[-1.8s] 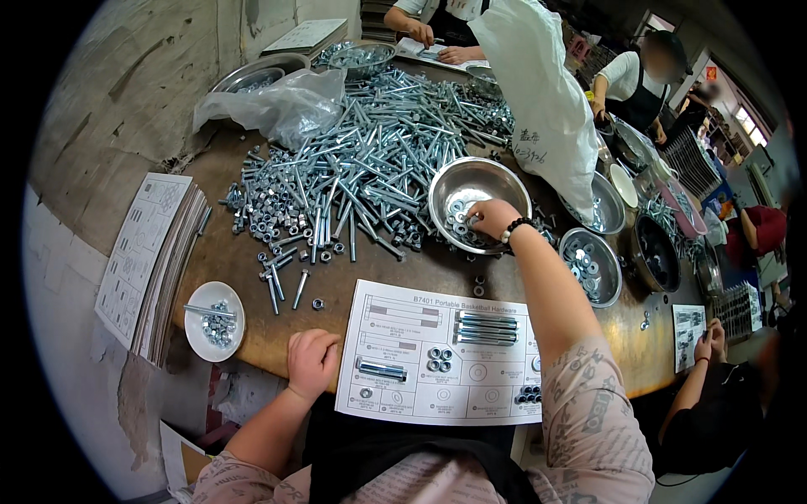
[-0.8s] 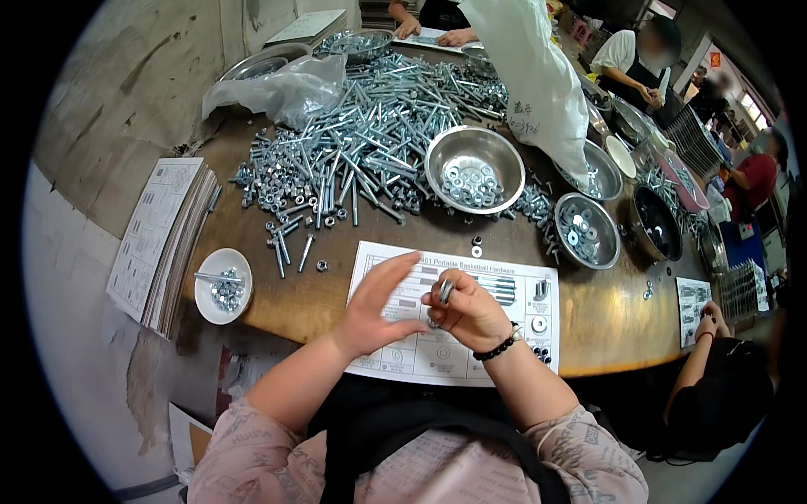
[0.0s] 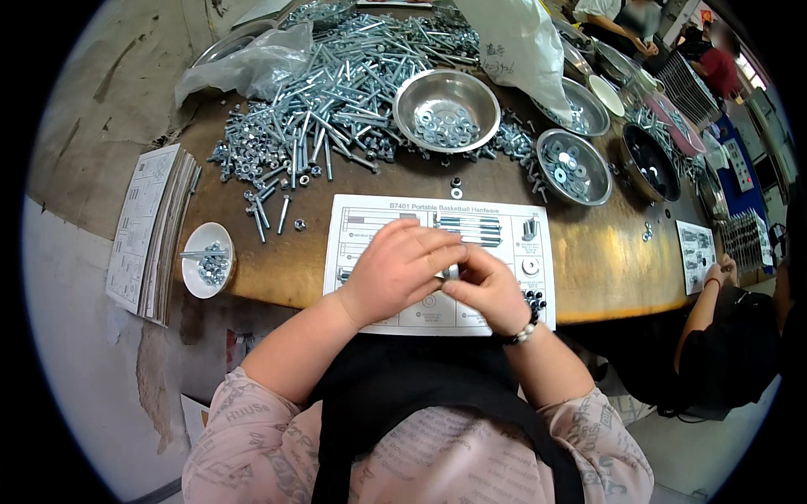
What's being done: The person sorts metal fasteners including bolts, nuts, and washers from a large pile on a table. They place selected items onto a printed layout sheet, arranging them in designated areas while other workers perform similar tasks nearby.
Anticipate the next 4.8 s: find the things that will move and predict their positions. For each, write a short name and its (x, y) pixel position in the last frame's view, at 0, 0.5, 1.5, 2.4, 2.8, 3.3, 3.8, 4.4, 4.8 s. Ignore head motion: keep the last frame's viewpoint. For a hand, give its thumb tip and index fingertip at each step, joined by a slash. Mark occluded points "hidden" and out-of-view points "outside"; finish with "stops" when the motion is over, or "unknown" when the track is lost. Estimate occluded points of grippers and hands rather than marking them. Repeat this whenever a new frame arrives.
printed layout sheet: (439, 265) (439, 265) (439, 265) (442, 263) (442, 262) (443, 261) (489, 274) (590, 289) (591, 288)
printed layout sheet: hidden hidden hidden hidden hidden hidden (359, 219) (359, 219) (451, 268)
stack of small washers: (450, 272) (488, 292) (480, 302) (472, 303) (472, 303) (472, 303) (525, 313) (622, 317) (626, 311)
left hand: (434, 277)/(454, 248) (352, 256)/(350, 226) (315, 257)/(315, 238) (323, 256)/(331, 253) (319, 254)/(325, 247) (317, 245)/(323, 240) (371, 253)/(374, 245) (522, 283)/(519, 267) (514, 305)/(521, 276)
right hand: (444, 285)/(443, 265) (490, 300)/(492, 290) (481, 309)/(488, 299) (543, 317)/(541, 306) (535, 324)/(538, 312) (533, 326)/(541, 307) (573, 335)/(575, 320) (624, 337)/(621, 325) (627, 326)/(626, 314)

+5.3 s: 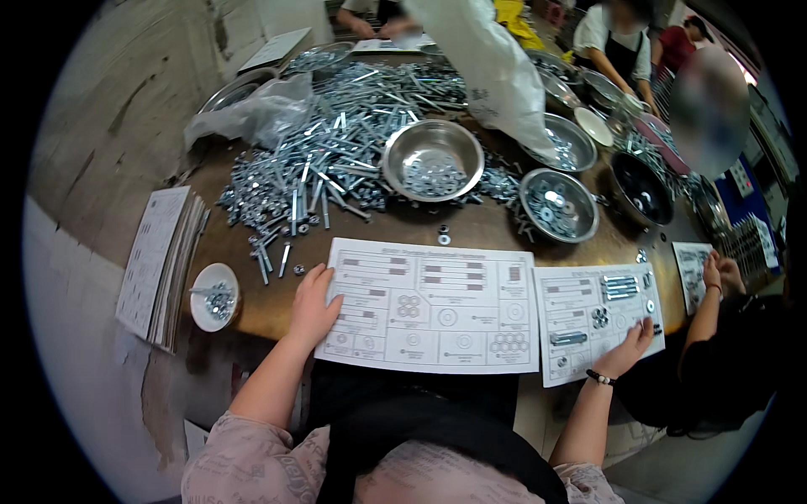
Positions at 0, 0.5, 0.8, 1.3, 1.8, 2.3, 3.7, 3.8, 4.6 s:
bunch of long bolts: hidden hidden hidden hidden hidden hidden (298, 167) (305, 165) (414, 249)
left hand: (341, 299)/(332, 271) (289, 271)/(281, 254) (280, 240)/(276, 236) (315, 205)/(298, 204) (304, 215)/(292, 210) (319, 185)/(308, 186) (320, 169)/(311, 169) (320, 167)/(312, 166) (432, 247)/(431, 238)
right hand: (635, 328)/(643, 317) (434, 290)/(431, 283) (437, 290)/(435, 284) (436, 293)/(434, 285) (433, 293)/(431, 285) (431, 295)/(430, 288) (430, 294)/(428, 289) (431, 294)/(428, 288) (497, 284)/(497, 265)

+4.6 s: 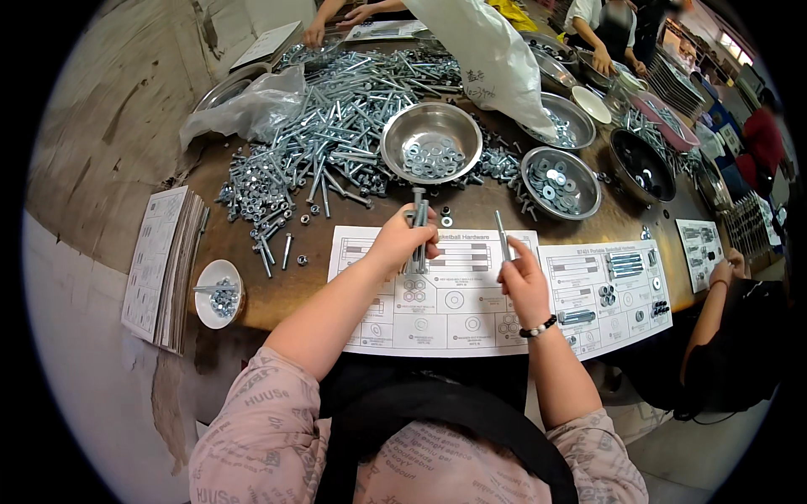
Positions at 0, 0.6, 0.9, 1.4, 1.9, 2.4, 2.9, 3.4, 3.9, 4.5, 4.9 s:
bunch of long bolts: (417, 232) (455, 253) (455, 253) (438, 253) (451, 256) (465, 255) stops
long silver bolt: (502, 236) (532, 241) (488, 222) (441, 243) (452, 244) (467, 244) (468, 246) (460, 245) stops
left hand: (435, 229)/(434, 220) (431, 275)/(439, 235) (428, 277)/(432, 248) (422, 265)/(429, 245) (431, 275)/(436, 243) (456, 273)/(453, 240) (462, 273)/(456, 240) (416, 231)/(428, 218) (434, 244)/(439, 238) (444, 276)/(449, 245) (444, 276)/(448, 242)
right hand: (503, 264)/(502, 245) (522, 243)/(522, 235) (481, 234)/(482, 222) (451, 258)/(454, 251) (474, 260)/(474, 246) (515, 233)/(494, 225) (511, 233)/(493, 223) (515, 230)/(495, 221) (522, 223)/(527, 215) (512, 225)/(517, 218) (515, 217)/(515, 208)

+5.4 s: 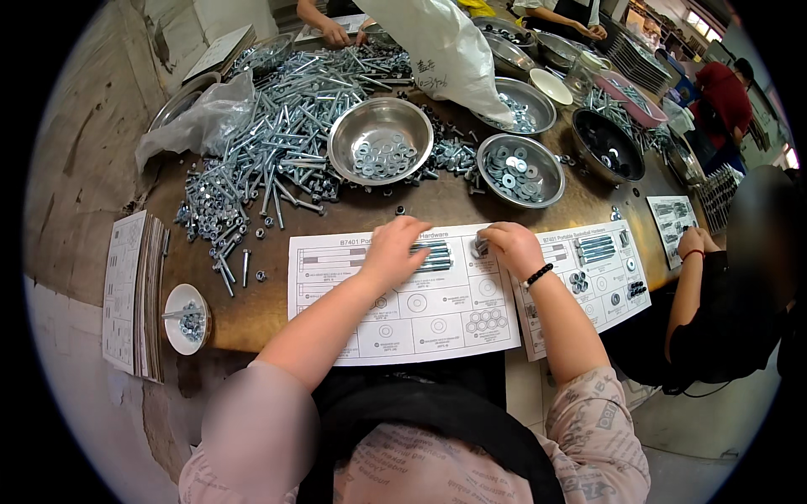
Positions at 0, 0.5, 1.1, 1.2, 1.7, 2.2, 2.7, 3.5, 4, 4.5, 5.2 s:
stack of small washers: hidden hidden hidden hidden hidden (383, 155) (375, 158) (398, 162) (457, 226) (479, 325) (467, 293)
left hand: (425, 253)/(427, 226) (476, 258)/(475, 254) (479, 258)/(476, 244) (481, 259)/(477, 244) (361, 235)/(357, 221) (354, 247)/(354, 236) (357, 248)/(358, 238) (356, 247)/(359, 243) (346, 198)/(348, 183) (380, 181)/(384, 168) (373, 170)/(377, 163)
right hand: (493, 241)/(484, 235) (498, 249)/(493, 242) (488, 239)/(484, 235) (490, 239)/(485, 232) (441, 206)/(440, 203) (388, 165)/(381, 150) (384, 167)/(373, 149) (394, 167)/(397, 157) (466, 208)/(455, 213) (484, 301)/(472, 308) (484, 270)/(462, 272)

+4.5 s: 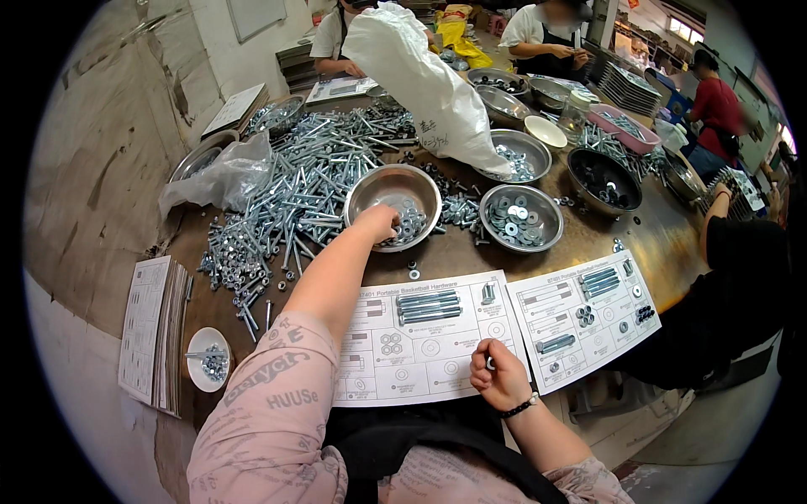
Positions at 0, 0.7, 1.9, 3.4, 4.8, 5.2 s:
stack of small washers: (489, 363) (475, 335) (328, 325) hidden (447, 365) (449, 365)
left hand: (392, 237)/(396, 224) (385, 227)/(389, 221) (340, 324)/(332, 317) (425, 435)/(438, 440) (312, 346)/(312, 334) (308, 351)/(310, 340)
right hand: (493, 341)/(481, 348) (491, 312)/(470, 316) (390, 232)/(381, 234) (428, 440)/(419, 419) (457, 371)/(455, 362) (501, 286)/(500, 275)

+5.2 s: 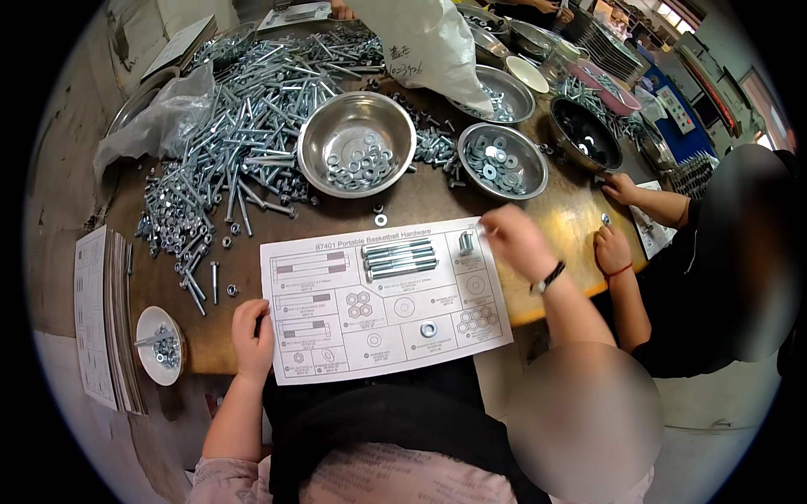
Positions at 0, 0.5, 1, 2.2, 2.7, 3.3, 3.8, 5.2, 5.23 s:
large flat washer: hidden (493, 155) (496, 194) hidden hidden (479, 286) stops
steel bowl of small washers: (356, 144) (356, 144) (356, 144) (356, 144) (353, 138) (486, 116) (503, 125) (534, 248) (534, 248)
bunch of dark lock nuts: hidden hidden hidden hidden hidden (379, 143) (379, 143) (373, 180) (370, 182)
left hand: (264, 319)/(265, 306) (263, 324)/(265, 313) (263, 320)/(265, 310) (274, 313)/(273, 303) (275, 315)/(275, 304) (274, 317)/(273, 305) (272, 311)/(266, 291) (373, 171)/(370, 168) (370, 174)/(367, 169)
right hand: (484, 238)/(482, 225) (493, 181)/(495, 165) (498, 196)/(492, 188) (412, 175)/(407, 180) (398, 164)/(391, 163) (520, 145)/(516, 148) (531, 165)/(529, 161) (556, 294)/(554, 281) (556, 294)/(554, 281)

